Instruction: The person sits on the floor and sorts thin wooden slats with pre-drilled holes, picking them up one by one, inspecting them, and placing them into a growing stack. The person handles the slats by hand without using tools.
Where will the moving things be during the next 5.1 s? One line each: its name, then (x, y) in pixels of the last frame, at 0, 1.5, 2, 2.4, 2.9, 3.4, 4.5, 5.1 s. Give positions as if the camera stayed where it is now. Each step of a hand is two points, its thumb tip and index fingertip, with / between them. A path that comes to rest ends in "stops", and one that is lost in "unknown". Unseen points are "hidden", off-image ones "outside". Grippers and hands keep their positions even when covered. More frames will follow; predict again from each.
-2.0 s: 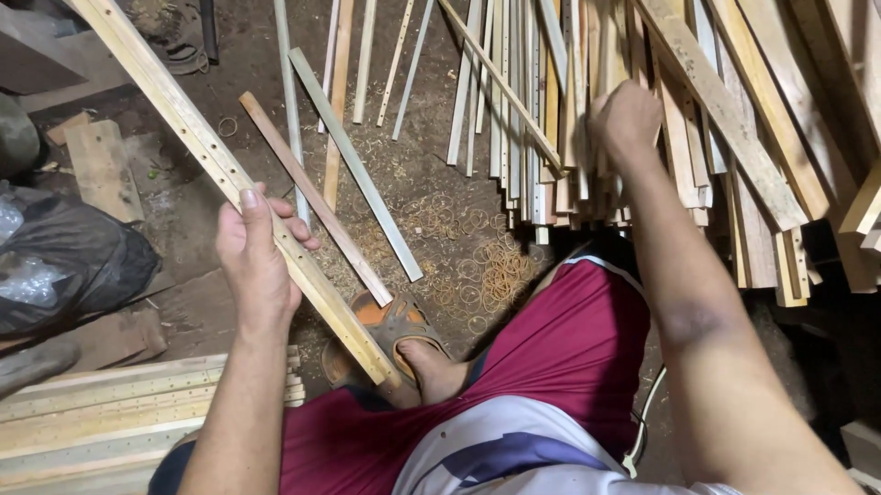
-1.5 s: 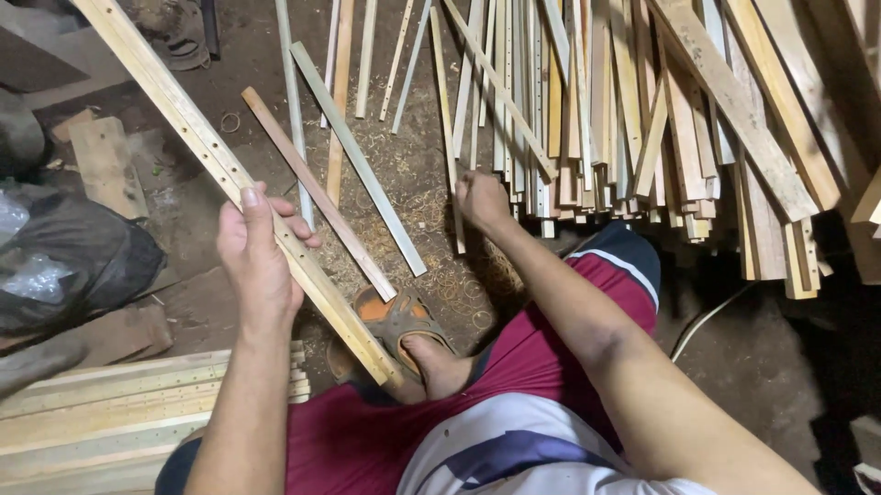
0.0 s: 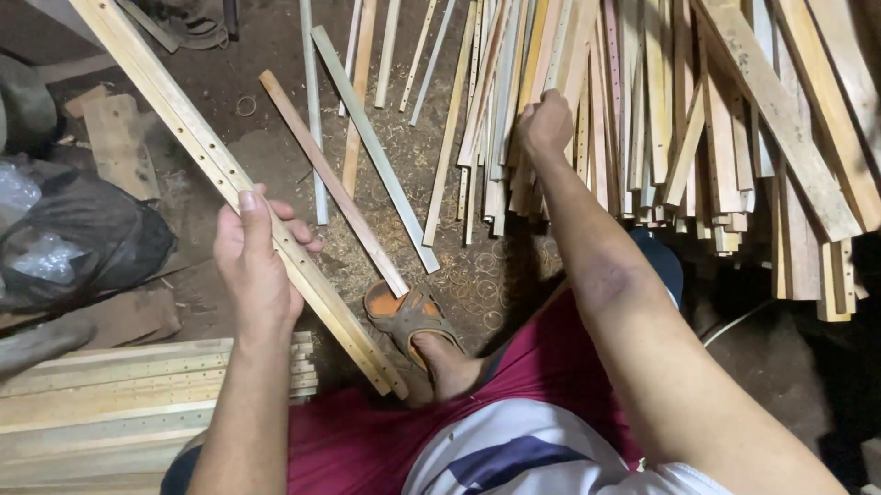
bundle of drilled wooden slats: (227, 179) (284, 247) (225, 328) (206, 287) (226, 206) (258, 187) (246, 201) (246, 206)
reddish-brown drilled slat: hidden (307, 252) (262, 330) (236, 274) (248, 190) (281, 181) (270, 196) (270, 201)
plain beige slat: hidden (566, 107) (566, 107) (566, 107) (580, 75) (471, 111) (430, 136) (430, 136)
short gray drilled slat: hidden hidden hidden (547, 102) (547, 102) (547, 102) (506, 105) (427, 97)
left hand: (241, 194)/(261, 188) (259, 208)/(267, 201) (152, 269)/(154, 268) (187, 244)/(209, 238) (251, 199)/(253, 203) (282, 186)/(278, 191) (271, 203)/(271, 207) (270, 207)/(271, 213)
right hand: (531, 107)/(538, 105) (375, 338)/(402, 345) (435, 381)/(472, 360) (482, 206)/(494, 232) (574, 159)/(562, 152) (481, 194)/(479, 193) (499, 172)/(505, 170) (492, 170)/(510, 163)

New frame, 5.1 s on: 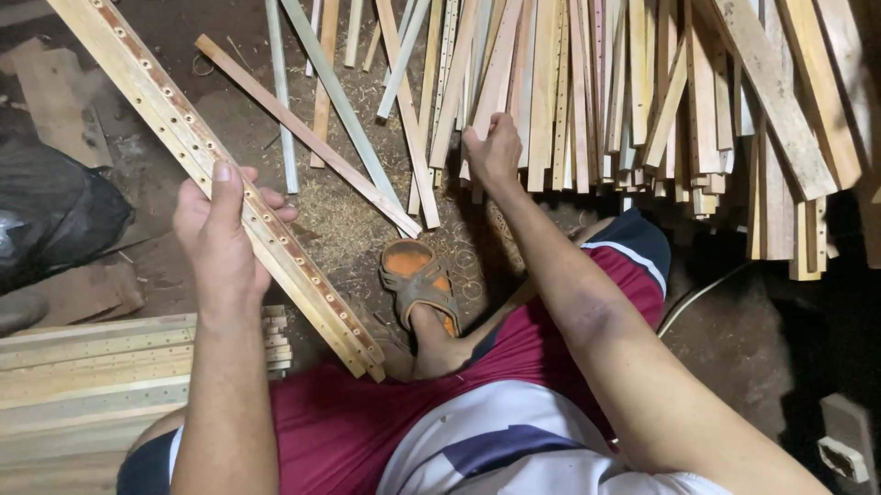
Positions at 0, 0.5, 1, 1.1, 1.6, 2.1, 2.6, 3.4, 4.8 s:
bundle of drilled wooden slats: (193, 162) (192, 170) (184, 168) (187, 172) (195, 168) (194, 175) (199, 179) (206, 167) (267, 204)
reddish-brown drilled slat: (220, 158) (213, 160) (204, 162) (206, 165) (215, 160) (215, 170) (221, 175) (228, 161) (286, 206)
left hand: (220, 163)/(223, 172) (211, 165)/(216, 172) (215, 172)/(212, 179) (214, 171)/(214, 178) (217, 168)/(223, 175) (214, 171)/(221, 178) (213, 170)/(218, 177) (226, 169)/(227, 175) (261, 192)/(254, 185)
right hand: (469, 132)/(489, 126) (459, 140)/(461, 128) (460, 104)/(514, 79) (479, 118)/(508, 105) (451, 142)/(488, 119) (439, 137)/(456, 143) (469, 159)/(495, 151) (512, 143)/(521, 149) (352, 283)/(340, 244)

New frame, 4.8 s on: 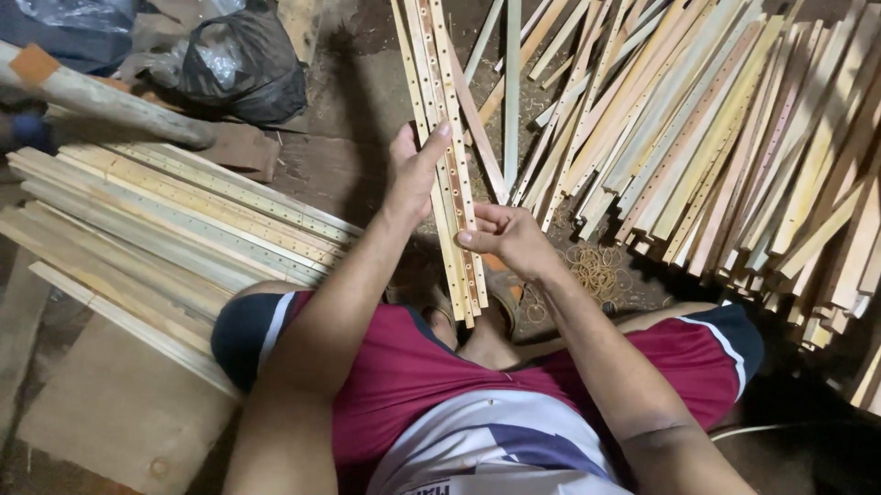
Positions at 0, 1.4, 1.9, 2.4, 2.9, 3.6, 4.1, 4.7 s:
bundle of drilled wooden slats: (435, 144) (434, 158) (451, 163) (464, 165) (435, 149) (442, 151) (413, 140) (411, 141)
reddish-brown drilled slat: (453, 151) (533, 147) (532, 156) stops
pale drilled slat: hidden hidden (464, 165) (481, 173) (516, 170) (502, 151) stops
left hand: (440, 132)/(428, 127) (452, 124)/(410, 120) (452, 121)/(445, 116) (458, 123)/(466, 143) (423, 124)/(455, 132) (447, 129)/(454, 147) (418, 111)/(428, 122) (415, 106)/(423, 123)
right hand: (465, 239)/(466, 206) (536, 226)/(543, 232) (460, 256)/(457, 237) (462, 262)/(497, 262) (501, 244)/(503, 239) (446, 266)/(446, 251) (500, 201)/(498, 207) (585, 190)/(576, 192)

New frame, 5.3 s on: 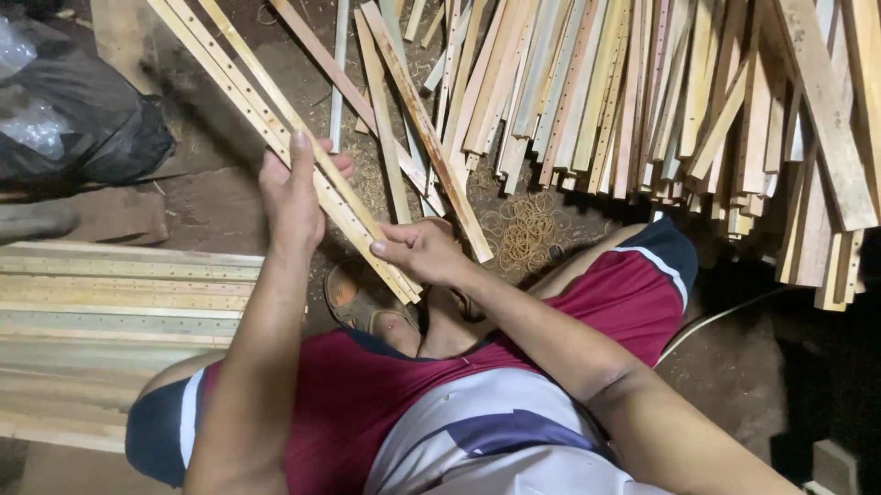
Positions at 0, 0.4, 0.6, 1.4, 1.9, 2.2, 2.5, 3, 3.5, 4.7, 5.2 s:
bundle of drilled wooden slats: (286, 144) (278, 132) (275, 129) (293, 143) (276, 143) (271, 151) (260, 159) (259, 148) (284, 140) (265, 133) (269, 122)
reddish-brown drilled slat: (427, 132) (427, 132) (427, 132) (427, 132) (427, 132) (427, 132) (400, 154) (388, 139) stops
light yellow drilled slat: (296, 121) (292, 124) (289, 123) (305, 138) hidden hidden hidden hidden hidden hidden hidden
orange-yellow drilled slat: hidden hidden hidden (512, 54) (289, 131) (287, 141) (276, 147) (278, 141) (299, 133) (292, 136) (294, 125)
pale pink drilled slat: hidden hidden hidden hidden hidden hidden hidden (471, 58) (349, 104) (266, 114) (275, 103)
left hand: (300, 130)/(304, 137) (312, 135)/(305, 144) (311, 137)/(302, 145) (323, 141)/(315, 148) (312, 144)/(297, 144) (304, 145)/(301, 134) (286, 138)/(275, 124) (301, 146)/(287, 133) (323, 135)/(310, 142) (326, 161)/(329, 182) (329, 156)/(327, 177)
right hand: (376, 249)/(372, 232) (457, 142)/(487, 135) (483, 147)/(488, 144) (521, 121)/(507, 140) (390, 275)/(376, 245) (393, 251)/(384, 239) (424, 197)/(423, 190) (452, 141)/(465, 140) (389, 213)/(392, 200) (425, 28)/(443, 31) (462, 50)/(455, 44)

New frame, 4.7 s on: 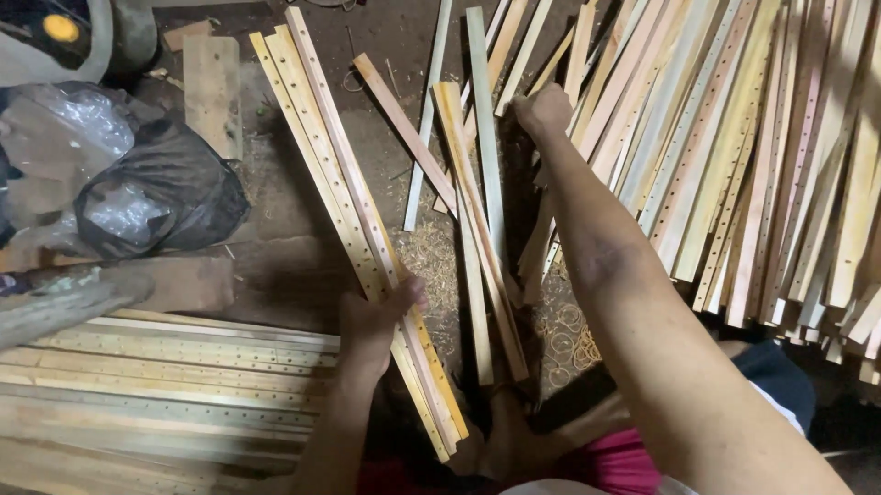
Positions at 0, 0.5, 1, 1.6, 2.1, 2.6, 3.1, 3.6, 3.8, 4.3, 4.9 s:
bundle of drilled wooden slats: (358, 247) (364, 238) (372, 241) (390, 246) (339, 269) (289, 330) (334, 345) (293, 383) (264, 376) (245, 419) outside
orange-yellow drilled slat: (385, 250) (390, 241) (398, 243) (410, 242) (365, 266) (305, 317) (346, 335) (296, 368) (270, 361) (257, 401) hidden
pale pink drilled slat: (361, 227) (373, 217) (381, 220) (392, 223) hidden hidden hidden hidden hidden hidden hidden
gray-white drilled slat: hidden hidden (586, 62) (433, 198) (345, 267) (287, 336) (327, 351) (287, 393) (263, 387) (236, 435) outside
left hand: (420, 282)/(419, 302) (423, 276)/(419, 300) (428, 275)/(426, 293) (433, 246)/(418, 246) (409, 296)/(401, 274) (314, 331)/(345, 320) (346, 313)/(348, 291) (240, 327)/(246, 336) (212, 352)/(222, 354) (144, 365)/(178, 356) outside/(379, 486)
right hand: (516, 99)/(536, 103) (554, 125)/(546, 116) (537, 113)/(564, 129) (484, 364)/(484, 336) (434, 476)/(456, 354) (463, 457)/(455, 417) outside/(465, 414) outside/(449, 417) (562, 359)/(493, 330) outside/(423, 484) (573, 291)/(582, 292)

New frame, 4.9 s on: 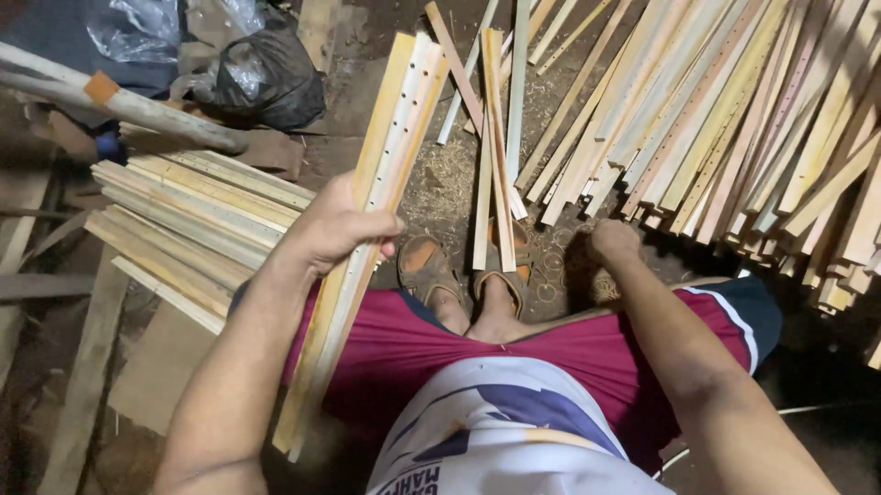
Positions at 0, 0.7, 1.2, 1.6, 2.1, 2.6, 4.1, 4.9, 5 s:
bundle of drilled wooden slats: (361, 241) (430, 261) (438, 248) (435, 237) (441, 250) (335, 148) (409, 252) (413, 243) (419, 252)
gray-white drilled slat: (365, 245) (437, 268) (442, 256) (434, 241) (450, 257) (332, 149) hidden hidden hidden
tan rubber band: hidden (560, 122) (573, 171) (573, 162) (572, 149) hidden hidden hidden hidden
tan rubber band: hidden hidden hidden hidden hidden hidden hidden (520, 136) (559, 79)
left hand: (400, 227)/(395, 206) (446, 298)/(454, 264) (448, 290)/(476, 201) (458, 290)/(468, 249) (466, 284)/(478, 245) (365, 64)/(352, 59) (493, 227)/(479, 196) (503, 204)/(508, 166) (508, 227)/(520, 172)
right hand: (593, 243)/(602, 248) (572, 123)/(565, 128) (502, 186)/(510, 175) (482, 210)/(469, 188) (610, 142)/(573, 136) (381, 321)/(380, 294) (586, 243)/(588, 248) (532, 112)/(508, 104) (564, 60)/(564, 79)

